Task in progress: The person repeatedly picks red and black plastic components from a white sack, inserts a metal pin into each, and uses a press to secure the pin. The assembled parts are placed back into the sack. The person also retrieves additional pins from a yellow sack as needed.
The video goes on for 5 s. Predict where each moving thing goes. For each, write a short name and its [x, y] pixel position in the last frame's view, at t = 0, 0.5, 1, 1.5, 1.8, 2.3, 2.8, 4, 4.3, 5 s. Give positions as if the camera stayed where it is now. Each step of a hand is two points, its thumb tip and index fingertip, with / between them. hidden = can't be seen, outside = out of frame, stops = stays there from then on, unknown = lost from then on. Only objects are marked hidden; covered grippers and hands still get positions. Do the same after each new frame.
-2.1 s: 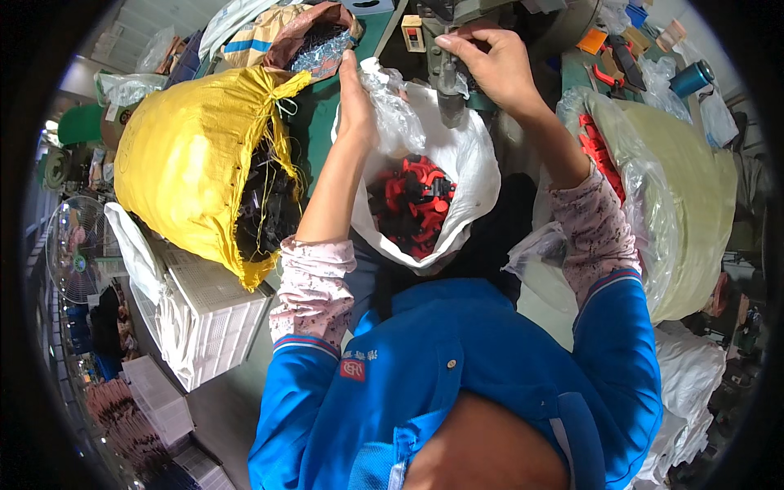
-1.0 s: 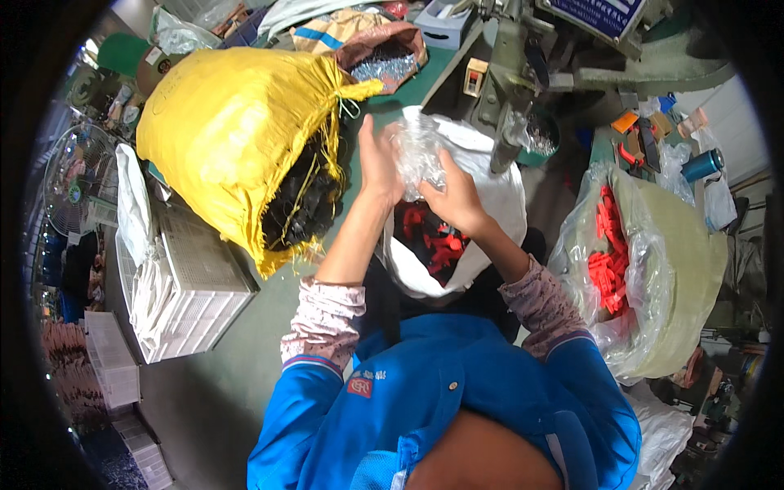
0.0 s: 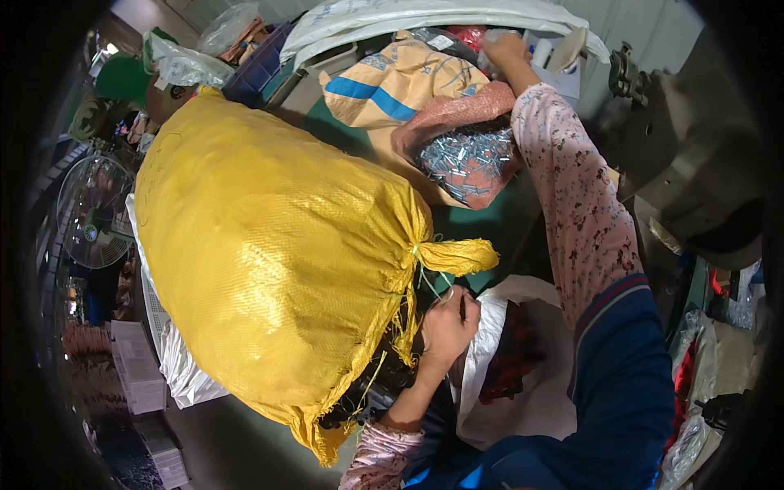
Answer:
white woven sack of red and black assemblies: [514, 358] [514, 358] [514, 358] [514, 358] [514, 358] [514, 358] [514, 358] [526, 385] [527, 390] [547, 400]
left hand: [470, 297]/[464, 296] [482, 351]/[473, 349] [430, 405]/[426, 400] [404, 382]/[400, 378] [409, 330]/[409, 325] [416, 233]/[411, 225] [420, 263]/[419, 258] outside outside outside
right hand: [477, 39]/[501, 40] [446, 187]/[435, 157] outside outside/[447, 488] [452, 34]/[444, 38] [429, 57]/[447, 51] [428, 79]/[443, 74] outside/[584, 485] outside/[591, 481] outside/[604, 485]

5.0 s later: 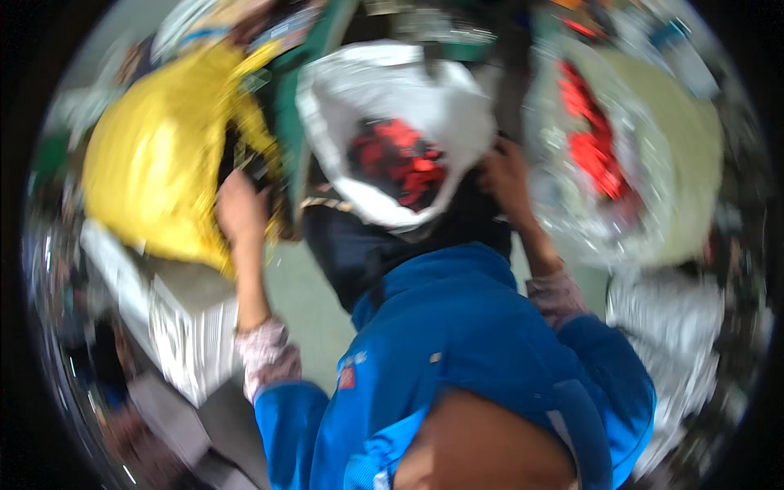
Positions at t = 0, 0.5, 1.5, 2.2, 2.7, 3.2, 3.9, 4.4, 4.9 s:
black plastic component: hidden hidden [434, 64] outside outside [405, 3] [387, 76] [378, 98] [369, 103]
red plastic lever: hidden hidden [484, 48] outside outside outside [416, 79] [407, 102] [399, 114]
left hand: [266, 191]/[240, 175] [273, 170]/[273, 134] [429, 61]/[431, 52] outside outside outside [373, 65]/[377, 78] [364, 91]/[367, 96] [349, 96]/[357, 97]
right hand: [488, 154]/[490, 142] [620, 156]/[623, 151] [507, 60]/[490, 55] outside [439, 1]/[443, 5] [438, 3]/[441, 9] [406, 93]/[425, 86] [398, 118]/[410, 113] [390, 126]/[397, 118]

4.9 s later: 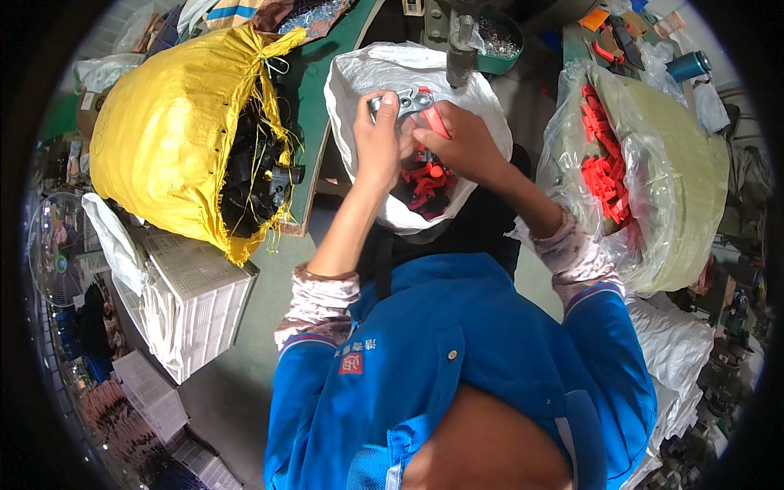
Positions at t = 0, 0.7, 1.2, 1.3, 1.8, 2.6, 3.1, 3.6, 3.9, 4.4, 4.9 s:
black plastic component: [404, 104] [409, 107] [406, 114] [402, 112] [400, 126] [405, 130] [405, 128] hidden hidden hidden hidden
red plastic lever: [434, 119] [410, 144] [407, 145] [403, 143] [400, 152] [400, 155] [400, 152] hidden hidden hidden hidden
left hand: [386, 94]/[392, 96] [385, 114]/[394, 104] [384, 119]/[393, 110] [379, 119]/[387, 110] [385, 134]/[391, 130] [391, 138]/[400, 135] [388, 133]/[399, 133] [350, 122]/[316, 100] [356, 158]/[325, 132] [328, 140]/[302, 118] [396, 38]/[367, 6]
right hand: [424, 131]/[430, 123] [437, 148]/[424, 127] [434, 156]/[421, 131] [429, 152]/[417, 129] [420, 163]/[410, 139] [421, 167]/[409, 140] [421, 165]/[411, 138] [419, 165]/[425, 119] [504, 148]/[524, 136] [494, 140]/[494, 143] [525, 126]/[530, 124]

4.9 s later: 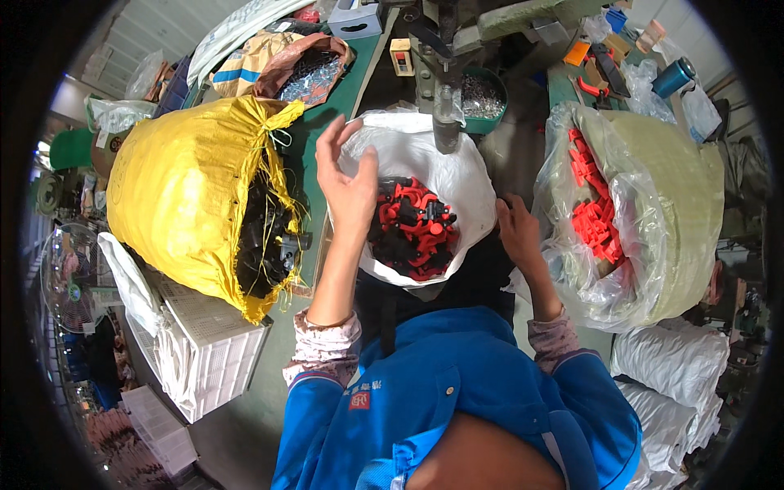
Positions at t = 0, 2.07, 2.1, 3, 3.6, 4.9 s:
left hand: [369, 152]/[342, 121] [324, 272]/[322, 258] [325, 271]/[323, 257] [311, 220]/[311, 216] [311, 275]/[309, 271] [328, 259]/[307, 232]
right hand: [498, 204]/[505, 198] [497, 317]/[501, 321] [500, 321]/[504, 325] [401, 247]/[401, 244] [404, 300]/[403, 291] [610, 78]/[612, 80]

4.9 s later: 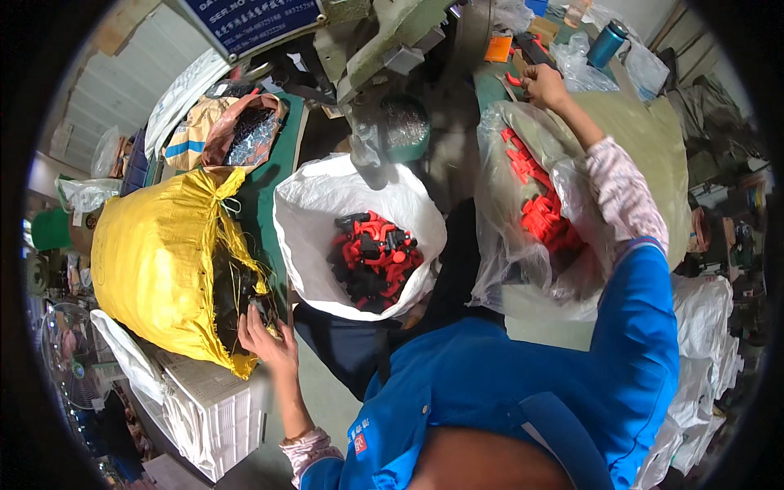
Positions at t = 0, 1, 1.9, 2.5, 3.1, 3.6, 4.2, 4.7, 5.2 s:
steel wrench: hidden [361, 172] [366, 167] [395, 163] [412, 153] [427, 154] [390, 172] [382, 174] [380, 177]
left hand: [276, 324]/[253, 306] [297, 257]/[290, 242] [311, 255]/[309, 242] [327, 206]/[316, 193] [279, 218]/[275, 214] [282, 242]/[281, 237] [295, 245]/[294, 241] [287, 258]/[286, 254] [288, 271]/[287, 267]
right hand: [519, 78]/[522, 79] [377, 187]/[381, 197] [389, 194]/[390, 200] [405, 166]/[392, 179] [415, 167]/[404, 173] [409, 165]/[400, 176] [391, 187]/[387, 198] [384, 192]/[375, 204] [385, 189]/[381, 201]

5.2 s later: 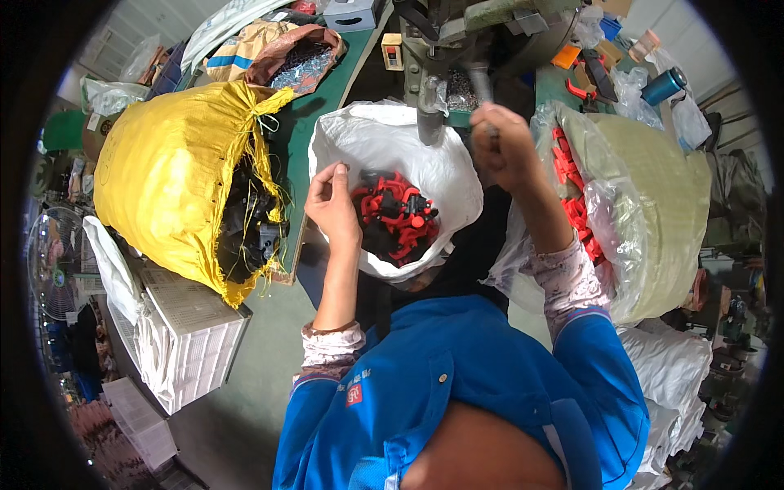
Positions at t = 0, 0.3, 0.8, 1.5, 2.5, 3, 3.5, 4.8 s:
steel wrench: [484, 96] [454, 110] [469, 92] [414, 121] [515, 89] [546, 79] [569, 70] [566, 88]
cylindrical steel press die: [430, 94] [430, 94] [430, 94] [430, 94] [430, 94] [430, 94] [430, 94] [383, 123]
left hand: [342, 168]/[342, 164] [349, 166]/[349, 162] [347, 168]/[347, 166] [301, 198]/[303, 195] [339, 178]/[340, 174] [386, 133]/[385, 127] [442, 98]/[433, 85] [382, 105]/[388, 106]
right hand: [485, 107]/[477, 118] [472, 108]/[472, 121] [475, 112]/[473, 123] [431, 115]/[421, 129] [507, 91]/[491, 95] [545, 82]/[550, 90] [568, 79]/[570, 76] [462, 68]/[461, 60]

